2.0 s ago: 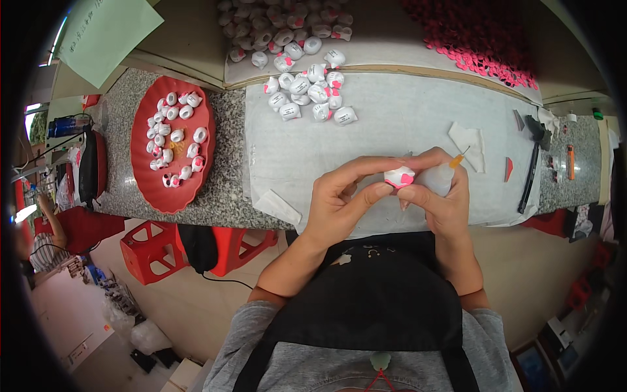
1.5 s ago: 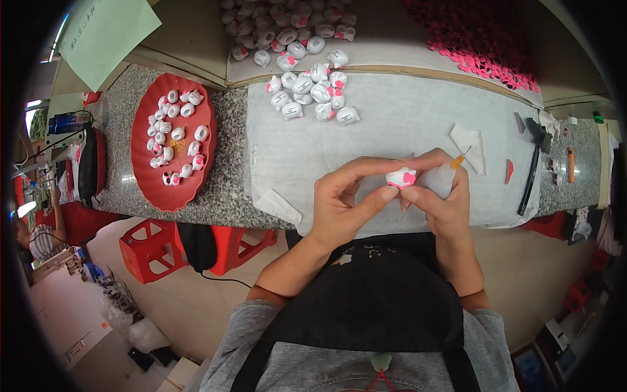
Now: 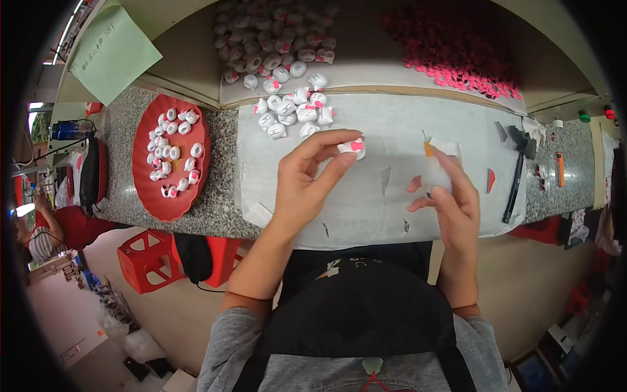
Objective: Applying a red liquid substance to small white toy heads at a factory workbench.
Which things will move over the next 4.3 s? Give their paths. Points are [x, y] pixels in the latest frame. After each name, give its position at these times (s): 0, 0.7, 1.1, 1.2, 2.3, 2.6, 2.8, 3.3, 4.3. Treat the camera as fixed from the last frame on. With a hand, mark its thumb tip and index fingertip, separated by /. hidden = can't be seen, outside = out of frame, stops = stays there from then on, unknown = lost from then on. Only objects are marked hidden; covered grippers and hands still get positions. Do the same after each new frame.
translucent squeeze bottle with orange needle tip: [435, 176] [430, 234] [424, 236] [422, 236] [422, 236] [419, 239] [424, 230] [437, 68] [418, 179]
white toy head with pink bow: [353, 149] [362, 171] [361, 173] [361, 173] [365, 178] [365, 177] [364, 173] [330, 165] [366, 177]
left hand: [350, 159]/[354, 142] [360, 186]/[354, 153] [360, 189]/[354, 153] [360, 190]/[354, 154] [367, 194]/[361, 160] [365, 194]/[363, 164] [367, 188]/[365, 163] [335, 182]/[320, 148] [365, 192]/[361, 167]
right hand: [438, 186]/[429, 165] [395, 252]/[445, 226] unknown

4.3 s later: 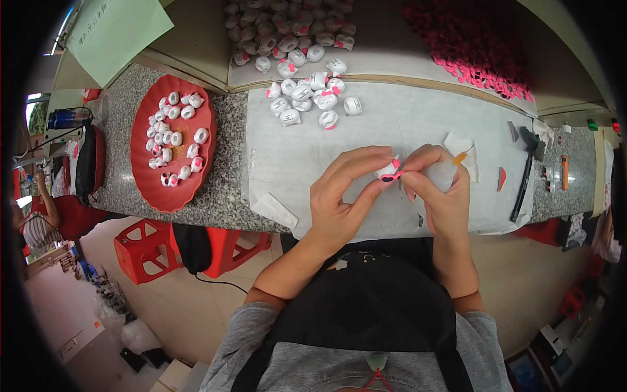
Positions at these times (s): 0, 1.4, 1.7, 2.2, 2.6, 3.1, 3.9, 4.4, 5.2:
translucent squeeze bottle with orange needle tip: [441, 174] [432, 191] [425, 192] [436, 173] [445, 177] [488, 196] [442, 246] stops
white toy head with pink bow: [388, 170] [393, 186] [384, 194] [194, 136] hidden hidden hidden hidden hidden
white toy head with pink bow: hidden hidden hidden hidden hidden [382, 158] [378, 170] [378, 169] [383, 174]
tiny pink toy sunglasses: [391, 177] [392, 194] [384, 203] hidden hidden hidden hidden hidden hidden
left hand: [386, 185]/[384, 159] [386, 200]/[388, 175] [383, 208]/[383, 184] [215, 142]/[196, 130] [342, 119]/[364, 107] [381, 170]/[374, 145] [378, 189]/[369, 151] [380, 189]/[370, 149] [384, 193]/[378, 156]
right hand: [405, 178]/[411, 172] [395, 200]/[401, 175] [393, 205]/[393, 178] [407, 173]/[407, 134] [433, 186]/[439, 150] [474, 205]/[492, 179] [406, 252]/[452, 238] stops

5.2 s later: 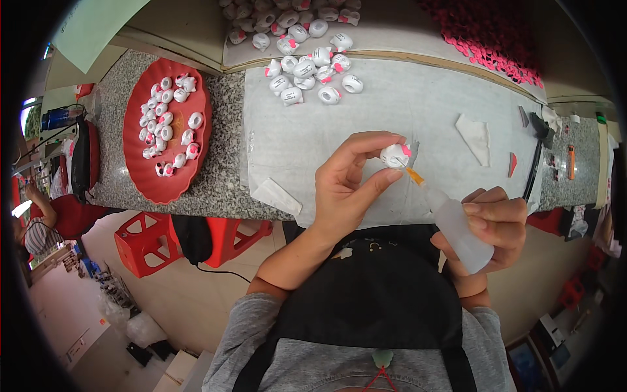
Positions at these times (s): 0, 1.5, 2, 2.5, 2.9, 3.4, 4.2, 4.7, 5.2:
translucent squeeze bottle with orange needle tip: [461, 235] [480, 61] [472, 164] [460, 177] [453, 171] [440, 175] [446, 181] [442, 186] [440, 158]
white toy head with pink bow: [395, 156] [351, 132] [379, 141] [404, 159] [398, 160] [400, 171] [406, 173] [400, 186] hidden
tiny pink toy sunglasses: hidden [439, 54] [428, 165] [408, 175] [398, 169] [398, 180] [405, 182] [399, 194] hidden
left hand: [397, 176]/[390, 137] [357, 152]/[342, 116] [383, 162]/[368, 124] [393, 172]/[399, 148] [399, 180]/[396, 151] [394, 189]/[394, 156] [396, 186]/[403, 160] [396, 204]/[397, 173] [189, 126]/[169, 111]
right hand: [426, 244]/[474, 226] [450, 62]/[451, 50] [432, 169]/[437, 155] [419, 180]/[429, 173] [411, 175]/[422, 161] [402, 190]/[403, 153] [409, 186]/[408, 156] [403, 202]/[406, 172] [409, 165]/[407, 123]

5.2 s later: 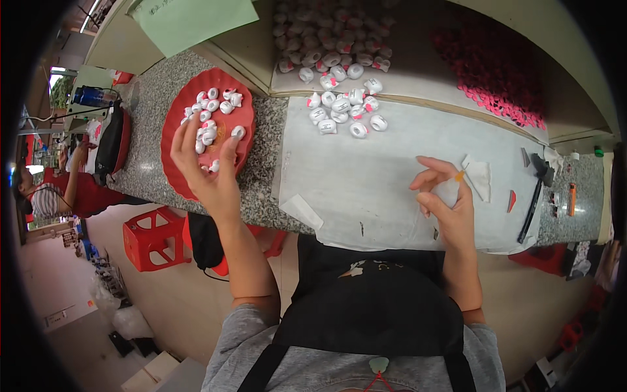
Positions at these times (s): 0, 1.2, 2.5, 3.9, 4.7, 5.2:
translucent squeeze bottle with orange needle tip: [446, 193] [471, 249] [459, 255] [491, 128] [478, 189] [455, 206]
white toy head with pink bow: [378, 123] [400, 184] [405, 188] [363, 161] [396, 173] [413, 189]
tiny pink toy sunglasses: hidden hidden hidden hidden [447, 181] [415, 200]
left hand: [240, 137]/[227, 121] [399, 200]/[393, 166] [404, 204]/[400, 170] [368, 179]/[354, 147] [394, 189]/[387, 155] [406, 200]/[409, 176]
right hand: [420, 197]/[421, 162] [444, 257]/[487, 236] [429, 262]/[469, 248] [477, 133]/[485, 110] [448, 188]/[455, 180] [424, 207]/[431, 203]

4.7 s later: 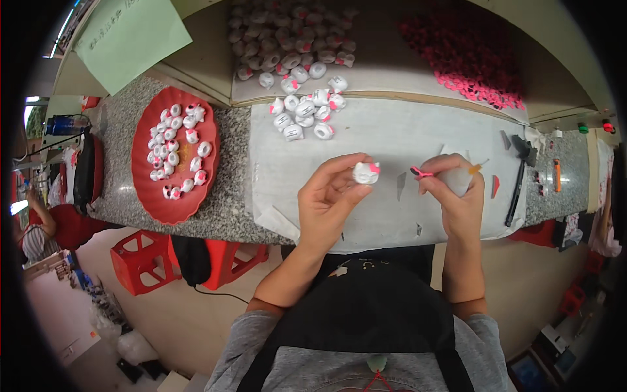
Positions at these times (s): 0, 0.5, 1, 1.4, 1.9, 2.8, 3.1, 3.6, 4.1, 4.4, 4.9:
translucent squeeze bottle with orange needle tip: [456, 178] [433, 200] [429, 197] [423, 202] [424, 209] [415, 209] [405, 186] [439, 189] [476, 226] [448, 249] [441, 250]
white toy head with pink bow: [366, 172] [386, 186] [383, 191] [389, 203] [390, 209] [379, 212] hidden hidden hidden hidden hidden
white toy head with pink bow: [323, 130] [323, 130] [323, 130] [323, 130] [323, 130] [323, 130] [323, 130] [344, 143] [379, 183] stops
tiny pink toy sunglasses: [421, 173] [390, 198] [383, 199] [387, 211] [389, 217] hidden hidden hidden hidden hidden hidden
left hand: [366, 189]/[355, 155] [380, 199]/[381, 174] [383, 207]/[381, 181] [382, 216]/[382, 192] [380, 219]/[384, 198] [372, 229]/[370, 209] [222, 163]/[206, 148] [339, 157]/[343, 144] [382, 197]/[377, 166] [381, 200]/[372, 162] [382, 202]/[373, 165]
right hand: [423, 181]/[430, 171] [400, 204]/[407, 199] [396, 203]/[406, 186] [389, 216]/[390, 190] [389, 220]/[393, 197] [383, 221]/[378, 197] [380, 197]/[385, 149] [441, 199]/[435, 173] [461, 235]/[490, 216] [418, 263]/[462, 242] [410, 265]/[452, 245]

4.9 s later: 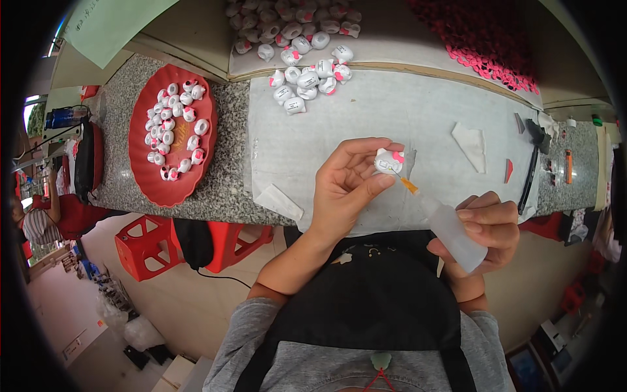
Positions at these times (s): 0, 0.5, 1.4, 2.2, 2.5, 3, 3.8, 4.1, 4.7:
translucent squeeze bottle with orange needle tip: [456, 236] [460, 235] [451, 236] [469, 60] [432, 17] [458, 165] [437, 179] [432, 179] [435, 183]
white toy head with pink bow: [389, 162] [392, 163] [395, 163] [365, 146] [349, 145] [378, 151] [391, 169] [395, 177] [397, 179]
tiny pink toy sunglasses: hidden hidden hidden hidden hidden [407, 168] [391, 177] [394, 186] [396, 188]
left hand: [392, 180]/[383, 140] [392, 181]/[386, 142] [396, 183]/[394, 148] [368, 165]/[356, 131] [356, 163]/[342, 132] [379, 168]/[371, 138] [389, 185]/[386, 155] [386, 192]/[388, 163] [389, 193]/[393, 167]
right hand: [421, 251]/[469, 231] [427, 246]/[476, 228] [419, 250]/[466, 230] [455, 64]/[458, 47] [430, 26]/[433, 13] [418, 166]/[426, 157] [402, 186]/[412, 160] [395, 191]/[399, 161] [400, 192]/[403, 168]

